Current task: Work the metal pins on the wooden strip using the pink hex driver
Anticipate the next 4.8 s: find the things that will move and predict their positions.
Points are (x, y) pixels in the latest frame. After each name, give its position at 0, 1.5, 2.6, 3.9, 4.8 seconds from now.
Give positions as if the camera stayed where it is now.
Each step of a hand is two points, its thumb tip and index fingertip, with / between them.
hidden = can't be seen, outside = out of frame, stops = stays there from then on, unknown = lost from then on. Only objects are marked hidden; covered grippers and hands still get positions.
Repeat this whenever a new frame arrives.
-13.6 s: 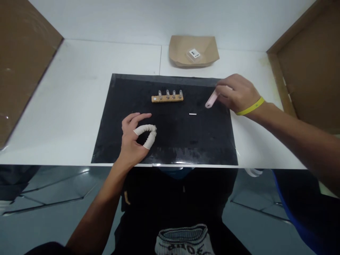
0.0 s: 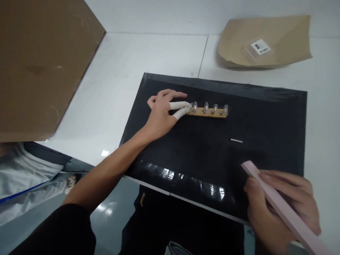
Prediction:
pink pen-shaped driver: (284, 209) (272, 195) (275, 202) outside outside
left hand: (188, 109)/(190, 106) (187, 120)/(189, 107) (73, 161)/(168, 117) (134, 99)/(202, 91) (156, 124)/(208, 79)
right hand: (246, 180)/(258, 180) (242, 173)/(249, 174) (250, 180)/(256, 176) (260, 191)/(265, 173) (230, 233)/(196, 242)

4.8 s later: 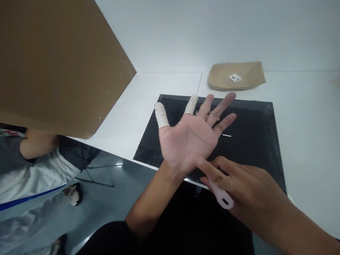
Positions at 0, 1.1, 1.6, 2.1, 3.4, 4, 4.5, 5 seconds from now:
pink pen-shaped driver: (220, 193) (222, 216) (204, 221) (205, 219) (215, 254) (288, 219) (243, 131) (247, 131)
left hand: (172, 115)/(198, 92) (176, 121)/(204, 95) unknown
right hand: (216, 174)/(193, 157) (198, 210)/(219, 220) (201, 233)/(221, 232) (200, 235)/(222, 235) outside (264, 210)/(257, 220) (235, 133)/(226, 136) (250, 121)/(240, 137)

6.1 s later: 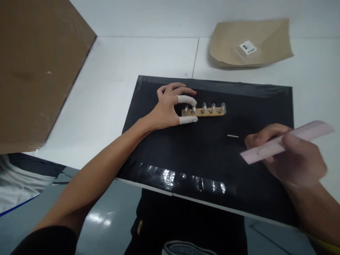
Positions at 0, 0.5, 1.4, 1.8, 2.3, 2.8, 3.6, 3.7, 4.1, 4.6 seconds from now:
pink pen-shaped driver: (286, 142) (294, 134) (304, 128) (300, 140) (321, 144) hidden hidden hidden hidden hidden
metal pin with clear tip: (194, 109) (194, 108) (200, 142) (190, 151) (177, 166) (180, 170) (179, 173) (180, 175) (185, 175) (181, 170)
left hand: (195, 122)/(195, 107) (196, 118)/(192, 110) (200, 142)/(197, 142) (190, 152)/(191, 153) (176, 165)/(177, 166) (179, 167)/(178, 168) (178, 174)/(178, 175) (179, 177)/(180, 177) (180, 174)/(185, 173) (180, 171)/(183, 169)
right hand: (284, 134)/(257, 144) (307, 120)/(274, 132) (338, 111)/(293, 122) (339, 124)/(278, 134) outside/(319, 123) unknown

